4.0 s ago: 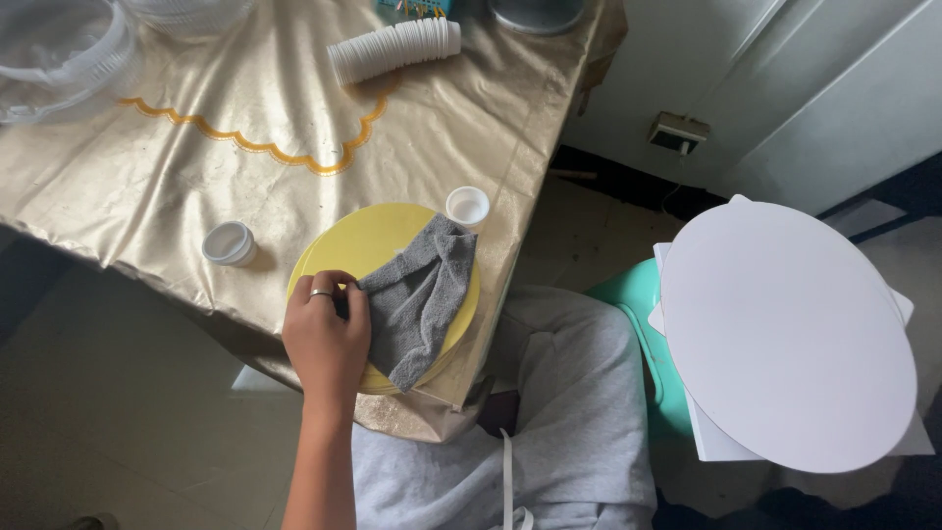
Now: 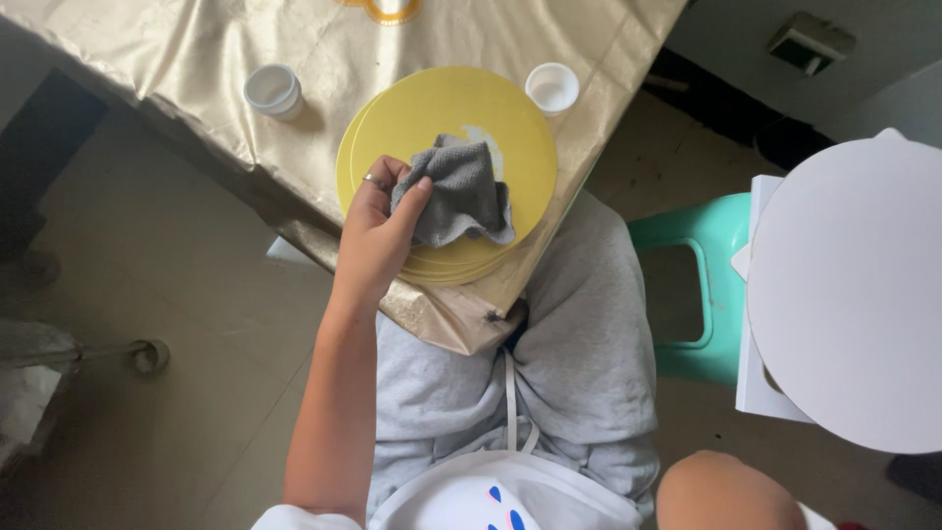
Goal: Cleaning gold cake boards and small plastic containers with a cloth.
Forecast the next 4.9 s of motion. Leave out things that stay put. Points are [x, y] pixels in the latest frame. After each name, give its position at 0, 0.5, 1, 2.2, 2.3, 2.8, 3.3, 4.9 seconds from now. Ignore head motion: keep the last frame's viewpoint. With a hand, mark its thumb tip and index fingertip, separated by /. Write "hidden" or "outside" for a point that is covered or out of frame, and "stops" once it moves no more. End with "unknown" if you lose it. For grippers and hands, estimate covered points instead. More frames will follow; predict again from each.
gray cloth: [456, 194] [459, 194] [456, 194] [459, 230] [460, 221] [476, 192] [526, 203] [627, 279]
left hand: [425, 184]/[413, 192] [425, 184]/[413, 191] [421, 174]/[411, 177] [420, 203]/[412, 205] [429, 202]/[415, 199] [463, 201]/[442, 201] [548, 277]/[541, 268] outside

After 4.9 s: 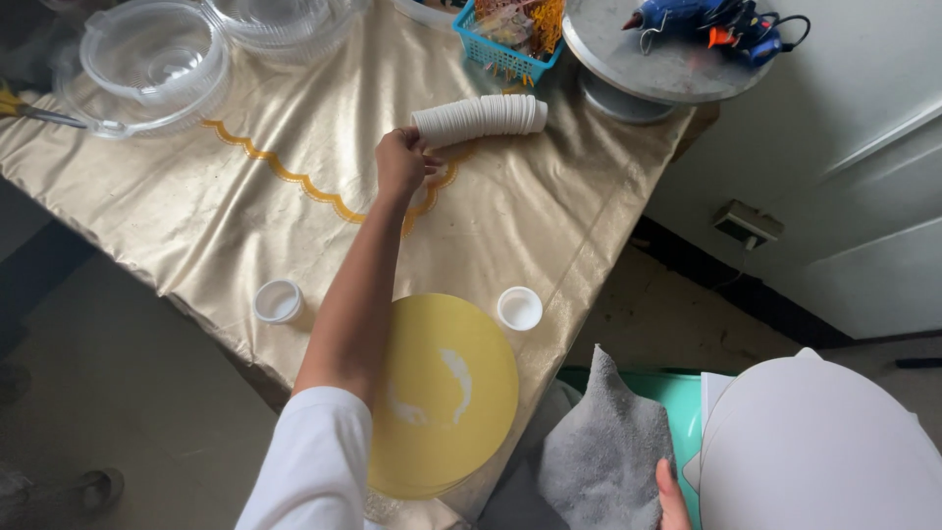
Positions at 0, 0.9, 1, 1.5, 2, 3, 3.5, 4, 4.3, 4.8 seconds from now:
gray cloth: [606, 449] [593, 444] [592, 441] [568, 455] [609, 437] [497, 249] [230, 290] [246, 291] [263, 272] [330, 191]
small white plastic cup: [518, 308] [518, 308] [518, 308] [518, 308] [518, 308] [479, 246] [251, 311] [271, 274] [283, 253] [283, 253]
short stack of small white cups: [419, 130] [407, 139] [407, 144] [445, 245] [397, 333] [384, 343] [375, 357] [375, 355] [384, 340] [378, 343]
left hand: [423, 141]/[426, 132] [410, 151]/[408, 148] [409, 158]/[407, 156] [447, 263]/[441, 261] [404, 358]/[392, 352] [385, 368]/[378, 362] [384, 365]/[380, 350] [388, 361]/[383, 344] [388, 360]/[380, 354] [384, 364]/[377, 361]
right hand: [672, 493]/[625, 474] [656, 452]/[623, 436] [655, 452]/[623, 431] [624, 456]/[590, 439] [639, 449]/[618, 410] [474, 273]/[482, 249] [265, 300]/[245, 290] [305, 301]/[271, 307] [304, 268]/[281, 265] [352, 181]/[341, 172]

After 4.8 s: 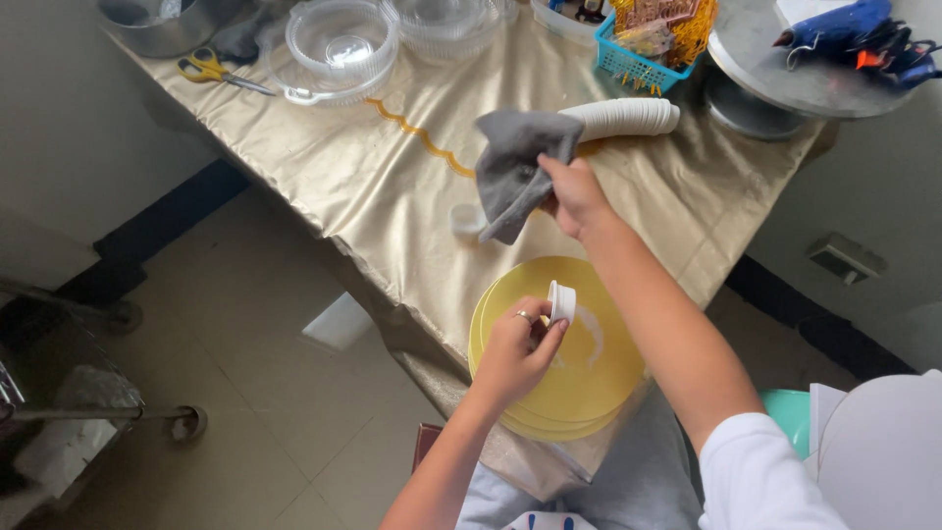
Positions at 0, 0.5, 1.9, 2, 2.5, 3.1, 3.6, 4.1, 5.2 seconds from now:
gray cloth: [518, 165] [675, 227] [660, 454] [670, 442] [631, 517] stops
short stack of small white cups: [561, 303] [562, 299] [576, 294] [578, 294] [665, 438] [637, 439] [644, 438] [629, 440] [639, 374]
left hand: [564, 323]/[554, 320] [562, 323]/[555, 317] [561, 314]/[571, 307] [563, 318]/[574, 309] [656, 479]/[652, 462] [635, 470]/[634, 465] [629, 451]/[627, 450] [609, 439]/[608, 441] [623, 373]/[627, 380]
right hand: [536, 160]/[525, 151] [660, 249]/[679, 217] [663, 432]/[667, 377] [693, 426]/[694, 372] [679, 455]/[646, 419] [667, 429]/[630, 420] [653, 428]/[635, 421] [637, 433]/[633, 428] [630, 389]/[639, 374]

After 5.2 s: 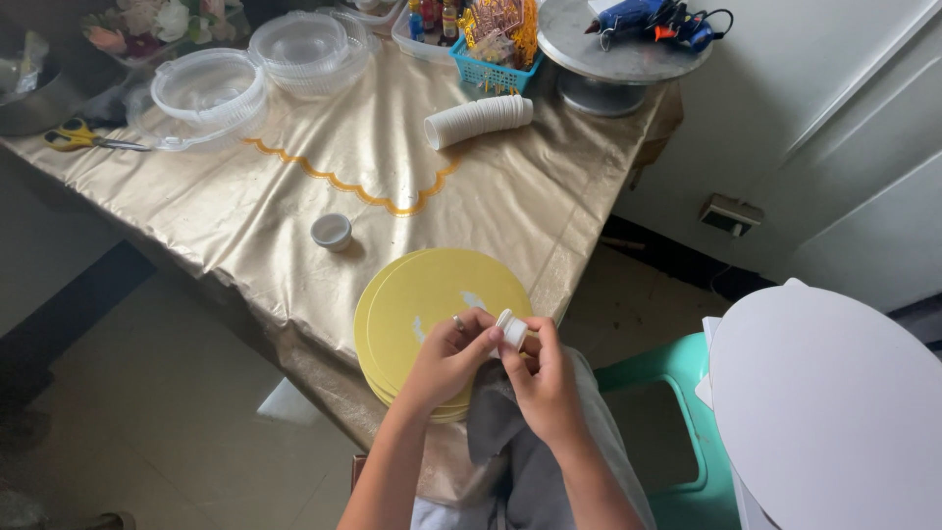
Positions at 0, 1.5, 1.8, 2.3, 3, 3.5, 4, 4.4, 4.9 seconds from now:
gray cloth: [503, 427] [503, 427] [503, 427] [504, 456] [502, 450] [474, 404] [468, 407] [464, 415] [459, 420]
short stack of small white cups: [511, 328] [502, 337] [505, 334] [519, 366] [529, 364] [490, 319] [482, 325] [489, 325] [473, 329]
left hand: [496, 331]/[503, 337] [489, 325]/[492, 336] [490, 326]/[492, 333] [510, 353]/[514, 362] [515, 384]/[516, 374] [461, 315]/[478, 300] [479, 336]/[479, 298] [500, 350]/[484, 296] [491, 348]/[477, 302]
right hand: [503, 343]/[512, 329] [503, 346]/[510, 343] [509, 343]/[513, 338] [527, 382]/[525, 375] [531, 380]/[524, 357] [475, 338]/[504, 313] [463, 347]/[479, 309] [461, 339]/[478, 314] [454, 349]/[470, 319]

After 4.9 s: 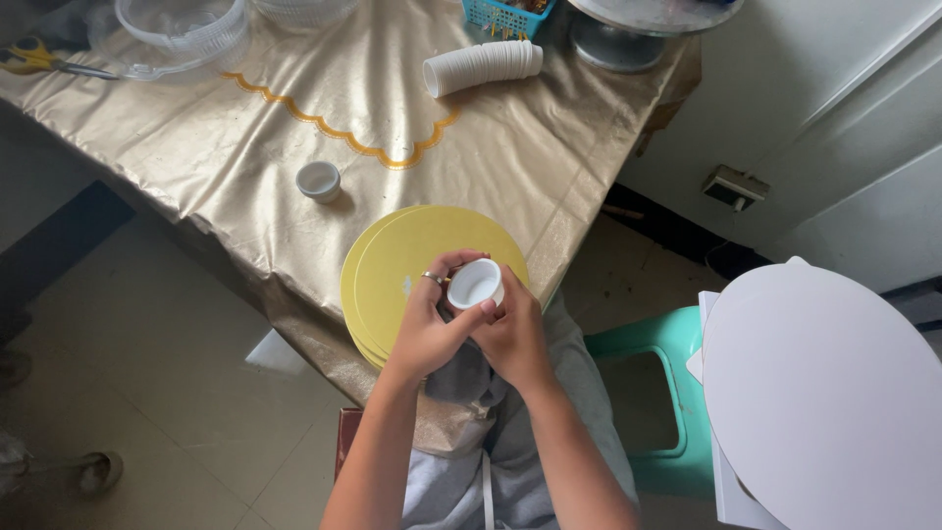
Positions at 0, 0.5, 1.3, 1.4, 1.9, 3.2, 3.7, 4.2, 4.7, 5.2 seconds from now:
short stack of small white cups: [475, 286] [471, 284] [487, 287] [491, 290] [490, 300] [493, 293] [494, 291] [486, 287] [487, 302] [489, 298]
small white plastic cup: hidden hidden [453, 263] [460, 265] [474, 274] [479, 270] [480, 268] [469, 261] [473, 274] [474, 272]
left hand: [494, 306]/[480, 259] [485, 300]/[472, 256] [471, 283]/[459, 238] [472, 282]/[454, 235] [481, 293]/[473, 274] [487, 291]/[479, 260] [483, 290]/[478, 258] [475, 286]/[469, 260] [475, 301]/[469, 271] [477, 299]/[467, 261]

